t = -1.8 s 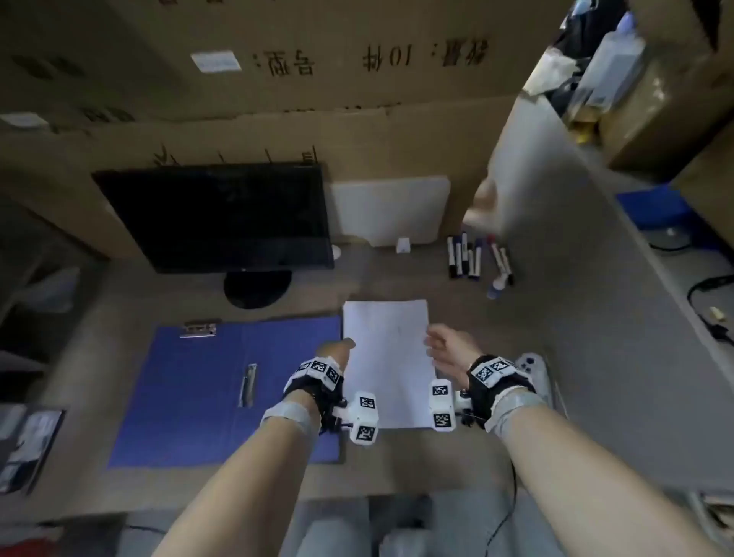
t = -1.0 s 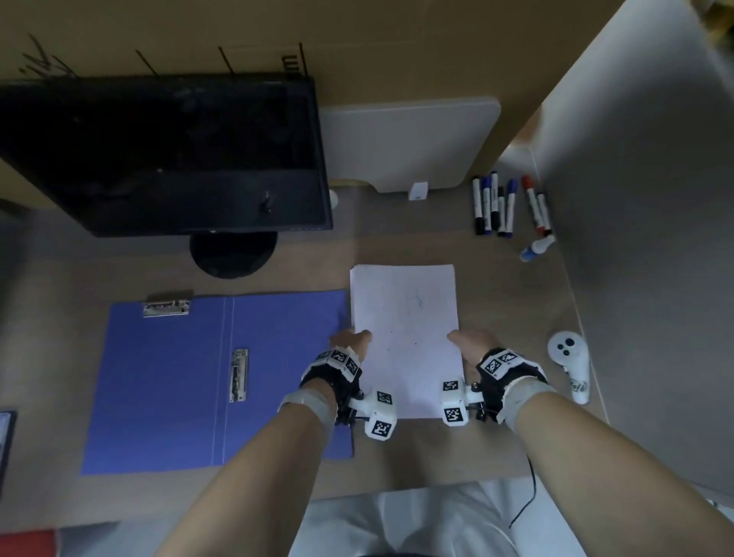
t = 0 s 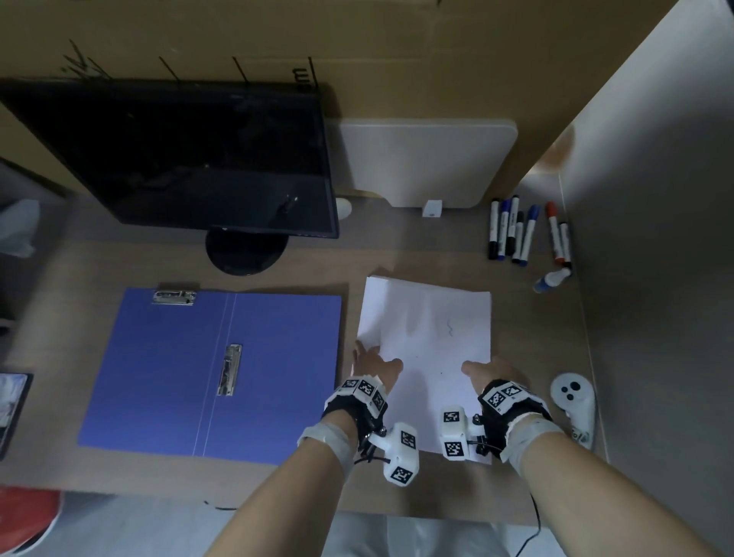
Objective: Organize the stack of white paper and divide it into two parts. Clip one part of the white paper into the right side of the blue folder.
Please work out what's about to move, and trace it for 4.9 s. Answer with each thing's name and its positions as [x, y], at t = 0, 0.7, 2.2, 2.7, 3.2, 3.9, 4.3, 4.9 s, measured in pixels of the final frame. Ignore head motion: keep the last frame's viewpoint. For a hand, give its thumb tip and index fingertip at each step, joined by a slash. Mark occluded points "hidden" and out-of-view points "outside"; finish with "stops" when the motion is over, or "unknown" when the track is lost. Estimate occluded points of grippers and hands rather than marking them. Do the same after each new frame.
white paper stack with faint pen marks: [424, 365] [437, 363] [451, 350] [443, 301] [446, 294] [369, 334] [303, 390] [282, 377]
left hand: [396, 365]/[374, 349] [409, 352]/[380, 337] [406, 338]/[410, 326] [384, 314]/[385, 303] [403, 304]/[399, 299] [352, 329]/[339, 329] [276, 406]/[263, 401] [224, 400]/[227, 406]
right hand: [472, 367]/[479, 372] [468, 364]/[484, 364] [485, 356]/[493, 346] [486, 317]/[481, 303] [464, 314]/[472, 305] [391, 337]/[407, 343] [326, 390]/[347, 385] [309, 384]/[344, 383]

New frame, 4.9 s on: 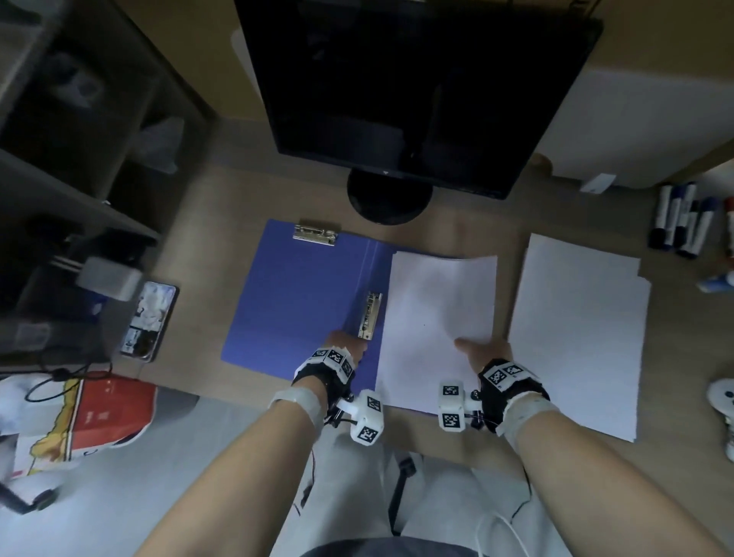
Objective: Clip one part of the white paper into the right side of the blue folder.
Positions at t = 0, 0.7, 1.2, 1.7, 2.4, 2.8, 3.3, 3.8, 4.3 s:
white paper stack with faint pen marks: [437, 331] [425, 323] [425, 323] [425, 323] [433, 330] [439, 331] [427, 338] [463, 295] [476, 277]
left hand: [365, 343]/[360, 349] [324, 341]/[330, 340] [329, 338]/[327, 340] [329, 336]/[313, 329] [379, 353]/[379, 356] [411, 351]/[392, 345] [393, 350]/[387, 356] [407, 329]/[394, 310] [415, 280]/[411, 260]
right hand: [457, 342]/[485, 348] [351, 333]/[365, 333] [352, 334]/[367, 339] [368, 282]/[368, 290] [470, 336]/[506, 343] [465, 336]/[493, 352] [456, 343]/[467, 351] [485, 337]/[498, 332] [490, 302]/[497, 294]

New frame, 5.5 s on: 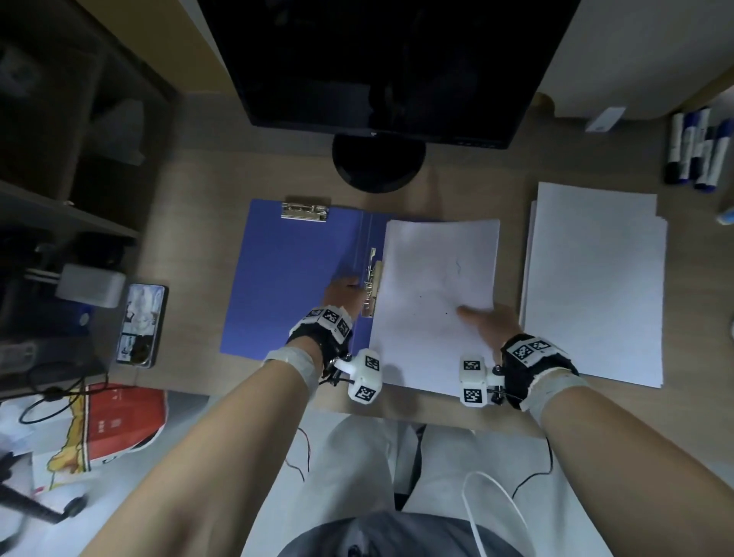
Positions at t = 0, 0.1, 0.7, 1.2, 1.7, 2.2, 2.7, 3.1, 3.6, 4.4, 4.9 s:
left hand: [363, 295]/[362, 284] [375, 300]/[369, 289] [372, 307]/[361, 287] [367, 313]/[360, 286] [372, 304]/[363, 282] [375, 305]/[363, 270] [371, 302]/[356, 272] [376, 302]/[368, 295] [322, 297]/[324, 285] [329, 300]/[321, 285] [361, 291]/[351, 310]
right hand: [459, 308]/[469, 314] [454, 309]/[466, 312] [445, 312]/[460, 310] [438, 297]/[466, 306] [459, 299]/[479, 296] [455, 303]/[475, 284] [472, 307]/[475, 314] [464, 316]/[466, 319] [389, 263]/[386, 250] [387, 287]/[363, 280] [399, 296]/[367, 279]

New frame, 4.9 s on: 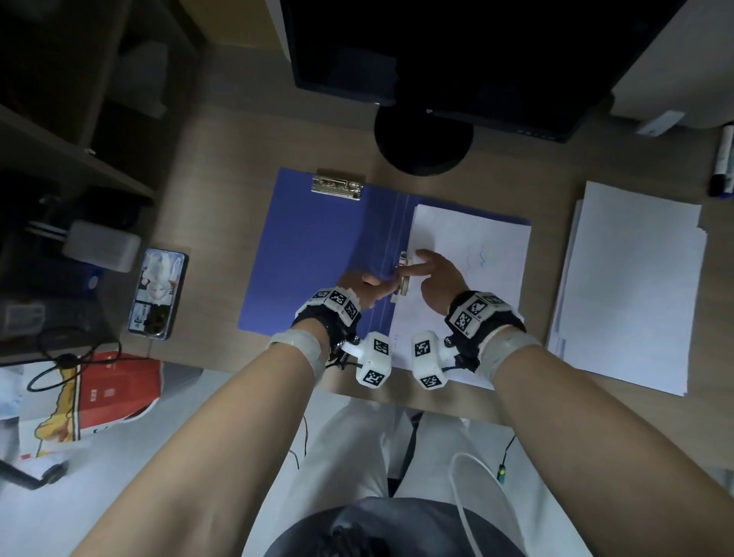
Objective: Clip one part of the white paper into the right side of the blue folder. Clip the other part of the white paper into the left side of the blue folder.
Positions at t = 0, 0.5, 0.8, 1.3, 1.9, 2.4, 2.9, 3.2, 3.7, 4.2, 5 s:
blank white paper stack: [630, 285] [630, 285] [630, 285] [630, 285] [635, 286] [617, 276] [619, 272] [605, 270] [632, 214] [508, 187] [505, 229]
left hand: [404, 277]/[388, 296] [400, 304]/[381, 295] [403, 304]/[381, 296] [446, 261]/[450, 262] [622, 290]/[604, 293] [622, 286]/[545, 274] [615, 284]/[551, 260] [589, 285]/[531, 277] [594, 260]/[583, 247] [478, 241]/[464, 237] [457, 245]/[443, 236]
right hand: [439, 285]/[405, 265] [440, 286]/[408, 266] [440, 288]/[408, 269] [493, 277]/[477, 256] [695, 306]/[694, 325] [692, 294]/[695, 319] [689, 292]/[686, 309] [674, 303]/[672, 308] [704, 285]/[717, 281] [558, 262]/[570, 256] [544, 267]/[558, 265]

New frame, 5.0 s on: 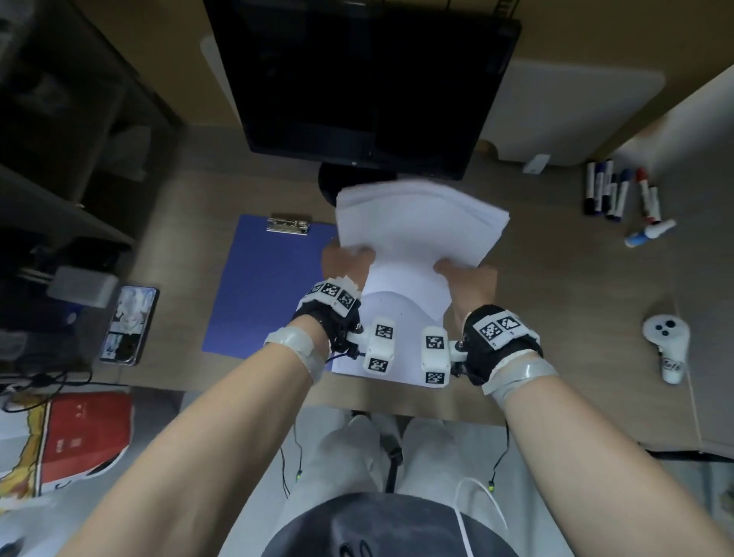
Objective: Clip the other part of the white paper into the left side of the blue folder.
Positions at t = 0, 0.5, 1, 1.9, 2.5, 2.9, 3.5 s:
blank white paper stack: [413, 243] [413, 254] [402, 305] [283, 297] [250, 290] stops
left hand: [370, 255]/[362, 251] [364, 288]/[368, 285] [372, 314]/[358, 311] [251, 307]/[245, 304] [237, 299]/[219, 302] [231, 275]/[222, 285] [229, 283]/[225, 289]
right hand: [435, 266]/[443, 262] [427, 283]/[437, 283] [419, 323]/[426, 326] [326, 304]/[331, 308] [288, 250]/[306, 224] [280, 247]/[300, 223] [259, 249]/[271, 222]

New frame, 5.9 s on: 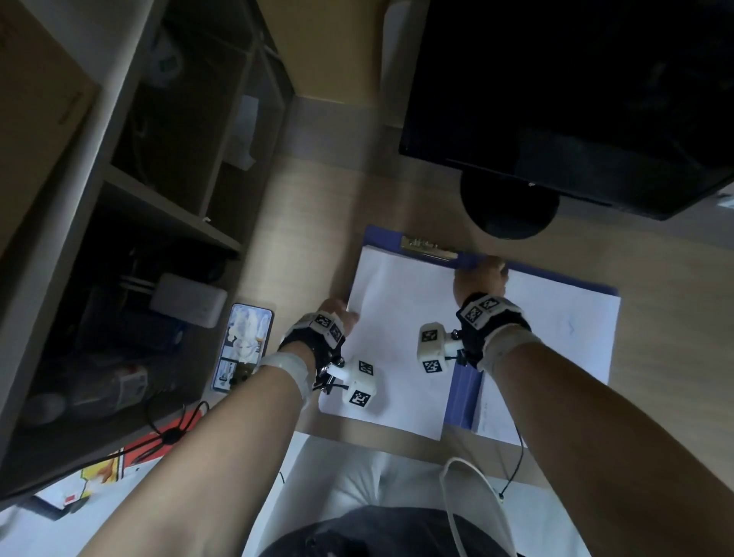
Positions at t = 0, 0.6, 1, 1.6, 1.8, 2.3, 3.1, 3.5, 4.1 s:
blank white paper stack: [393, 339] [400, 339] [402, 332] [407, 328] [408, 328] [412, 326] [418, 319] [416, 318] [419, 312]
left hand: [355, 316]/[344, 313] [372, 314]/[347, 292] [366, 308]/[346, 296] [380, 310]/[355, 292] [376, 312]/[353, 282] [374, 301]/[363, 293] [369, 288]/[371, 287] [357, 282]/[361, 267] [364, 296]/[363, 281]
right hand: [469, 268]/[497, 265] [437, 306]/[466, 314] [438, 313]/[451, 334] [460, 310]/[460, 307] [454, 317]/[452, 314] [473, 311]/[473, 306] [474, 300]/[472, 295] [468, 300]/[475, 296] [474, 309]/[476, 304]

